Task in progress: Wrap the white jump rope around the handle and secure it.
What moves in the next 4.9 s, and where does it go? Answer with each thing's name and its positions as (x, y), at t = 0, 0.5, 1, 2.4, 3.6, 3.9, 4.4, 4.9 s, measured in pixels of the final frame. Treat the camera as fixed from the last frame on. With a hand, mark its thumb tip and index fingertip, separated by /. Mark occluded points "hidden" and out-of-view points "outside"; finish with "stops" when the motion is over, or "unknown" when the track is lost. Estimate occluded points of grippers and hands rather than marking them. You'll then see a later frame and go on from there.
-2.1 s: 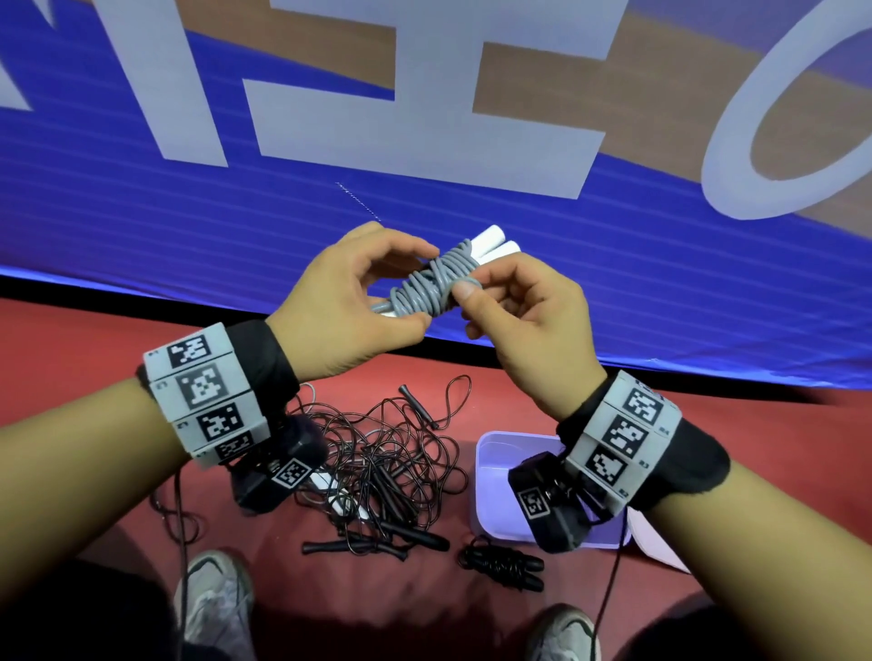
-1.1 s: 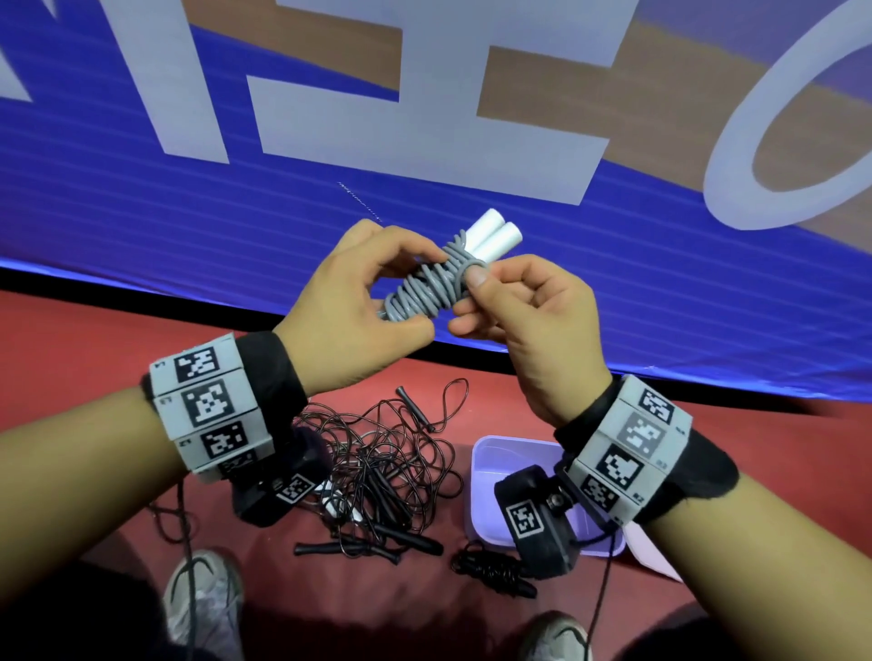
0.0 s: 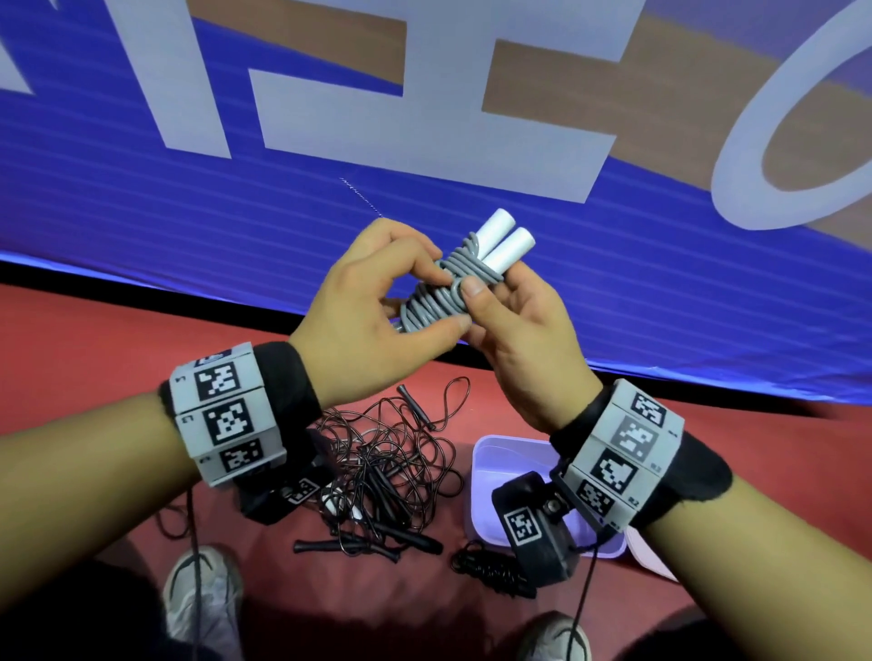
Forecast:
white-handled jump rope with grey cord: (450, 284) (443, 307) (442, 324) (438, 326) (445, 329) (442, 323) (439, 331) (428, 333)
left hand: (466, 311)/(444, 287) (448, 305)/(453, 267) (440, 317)/(430, 294) (422, 297)/(422, 291) (443, 311)/(432, 308) (428, 294)/(427, 301) (432, 303)/(427, 297) (422, 301)/(406, 302)
right hand: (465, 286)/(453, 265) (458, 292)/(448, 262) (442, 297)/(426, 271) (453, 309)/(480, 323) (459, 317)/(472, 300) (446, 309)/(463, 289) (455, 303)/(462, 297) (438, 319)/(455, 302)

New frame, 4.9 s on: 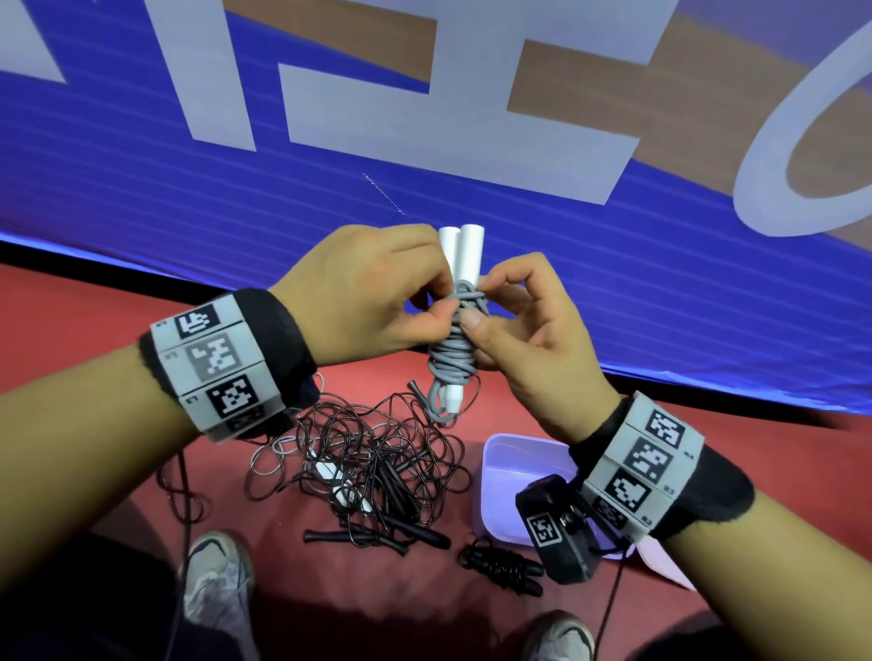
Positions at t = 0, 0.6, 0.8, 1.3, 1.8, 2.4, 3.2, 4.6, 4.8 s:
white-handled jump rope with grey cord: (455, 327) (464, 333) (468, 324) (469, 325) (441, 375) (501, 319) (539, 313) (584, 580) (561, 590)
left hand: (451, 296)/(434, 296) (443, 314)/(446, 306) (438, 302)/(440, 298) (440, 331)/(421, 323) (441, 307)/(436, 301) (437, 316)/(445, 315) (480, 332)/(470, 352) (518, 500)/(517, 504) (502, 514)/(504, 512)
right hand: (466, 314)/(483, 297) (453, 330)/(473, 317) (444, 339)/(490, 271) (439, 355)/(471, 311) (426, 410)/(443, 355) (465, 350)/(494, 263) (504, 333)/(519, 310) (563, 570)/(579, 579) (547, 583)/(549, 596)

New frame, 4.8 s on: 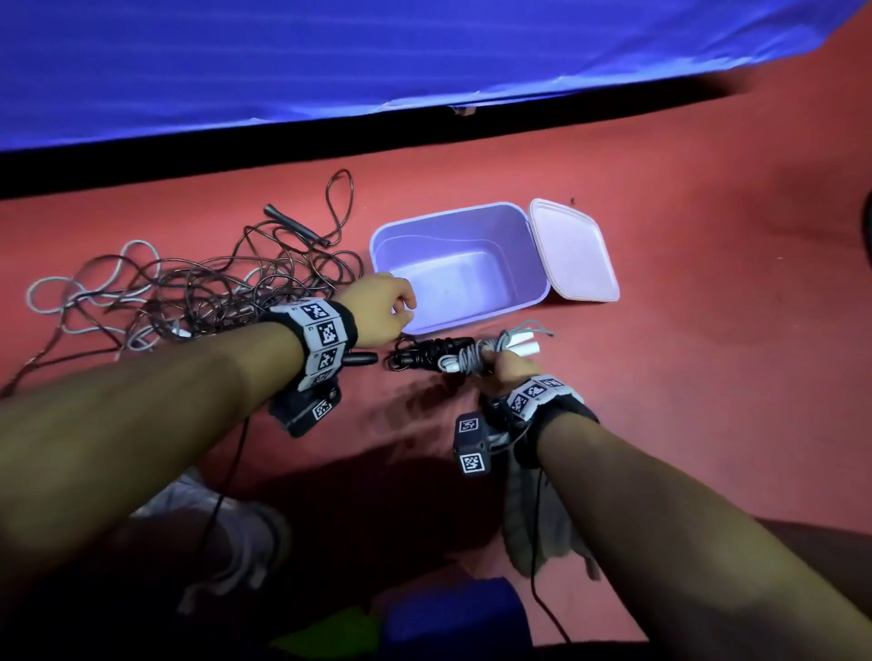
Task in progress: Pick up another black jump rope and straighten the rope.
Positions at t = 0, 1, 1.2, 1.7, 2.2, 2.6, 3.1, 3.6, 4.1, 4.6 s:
white-handled jump rope with grey cord: (488, 352) (459, 337) stops
black jump rope: (259, 289) (259, 289) (259, 289) (241, 322) (204, 315) (140, 227) outside outside outside hidden
left hand: (405, 309)/(410, 306) (349, 346)/(351, 341) (316, 364)/(324, 339) (296, 381)/(303, 348) (237, 335)/(252, 307) (194, 241)/(189, 221) outside unknown
right hand: (475, 351)/(481, 360) (427, 361)/(444, 363) (377, 371)/(383, 362) (334, 366)/(341, 352) (300, 342)/(305, 328) (228, 251)/(256, 248) outside outside outside outside

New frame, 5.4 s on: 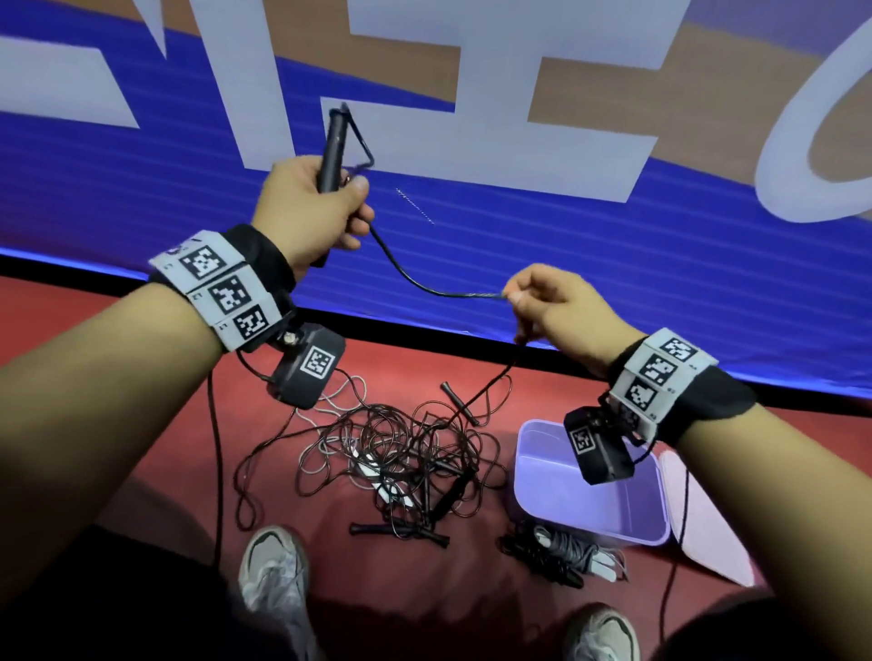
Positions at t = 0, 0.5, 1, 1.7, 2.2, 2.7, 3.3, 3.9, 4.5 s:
black jump rope: (338, 184) (457, 251) (394, 189) (457, 251) (400, 193) (416, 213) (402, 206) (457, 246) (378, 199)
left hand: (361, 180)/(360, 188) (473, 274)/(472, 264) (409, 184)/(403, 177) (468, 267)/(469, 259) (415, 187)/(410, 179) (427, 223)/(427, 212) (408, 199)/(407, 197) (470, 250)/(464, 250) (390, 201)/(378, 206)
right hand: (512, 295)/(508, 301) (491, 258)/(486, 239) (482, 362)/(486, 364) (483, 260)/(473, 269) (485, 365)/(489, 365) (517, 216)/(504, 226) (492, 335)/(504, 342) (479, 251)/(488, 243) (519, 271)/(518, 296)

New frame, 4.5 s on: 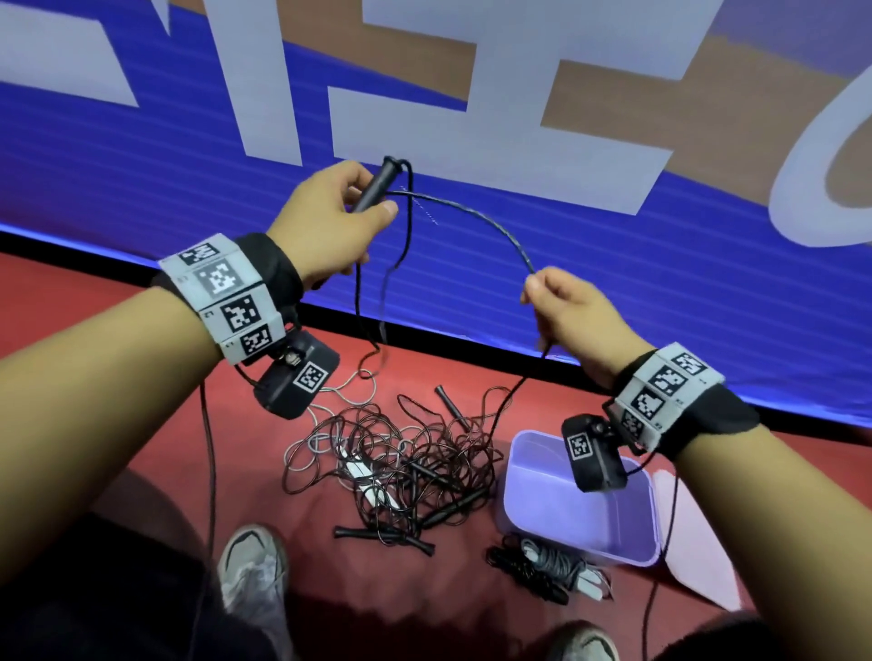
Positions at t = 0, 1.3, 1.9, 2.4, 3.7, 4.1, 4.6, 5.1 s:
black jump rope: (381, 198) (400, 213) (411, 188) (402, 220) (452, 271) (398, 179) (397, 215) (448, 250)
left hand: (394, 200)/(382, 204) (415, 220)/(406, 218) (430, 195)/(423, 187) (418, 228)/(409, 233) (462, 272)/(465, 273) (415, 178)/(416, 166) (404, 216)/(393, 203) (466, 269)/(464, 255)
right hand: (524, 280)/(522, 307) (514, 256)/(501, 262) (481, 384)/(485, 374) (519, 248)/(521, 253) (483, 275)/(485, 257) (469, 378)/(476, 385) (500, 245)/(487, 259) (462, 321)/(468, 304)

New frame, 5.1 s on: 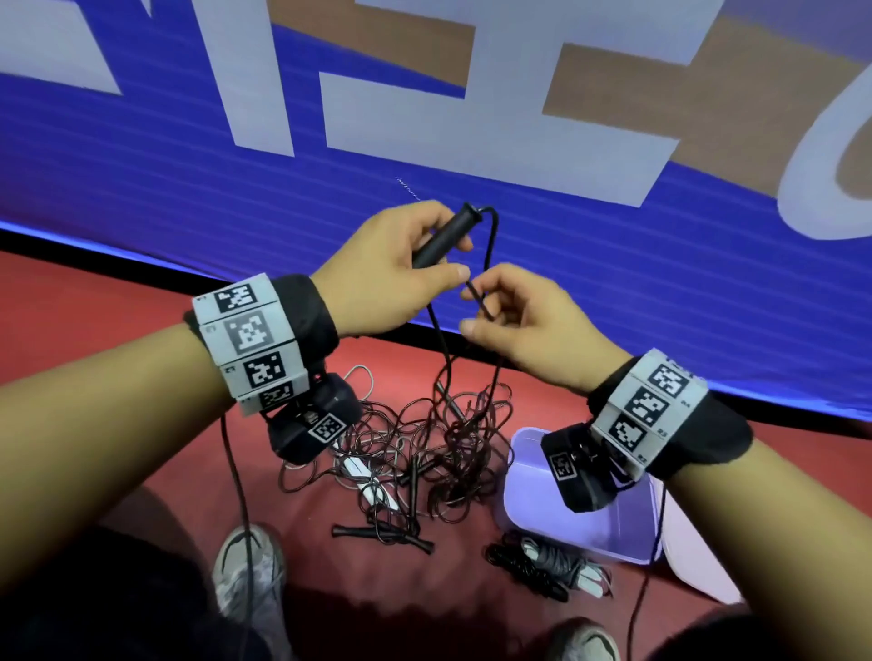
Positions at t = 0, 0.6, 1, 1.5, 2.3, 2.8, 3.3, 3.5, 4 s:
black jump rope: (446, 245) (387, 222) (423, 238) (452, 270) (370, 175) (436, 259) (438, 235) (410, 206) (447, 272)
left hand: (465, 266)/(463, 251) (398, 240)/(394, 225) (423, 263)/(443, 248) (470, 288)/(459, 301) (390, 156)/(384, 173) (453, 274)/(470, 247) (453, 235)/(422, 250) (420, 202)/(398, 221) (446, 290)/(473, 270)
right hand: (460, 320)/(467, 302) (460, 320)/(453, 348) (500, 303)/(479, 322) (474, 298)/(454, 303) (485, 391)/(496, 391) (472, 298)/(454, 306) (461, 348)/(465, 353) (474, 368)/(489, 376) (466, 334)/(476, 346)

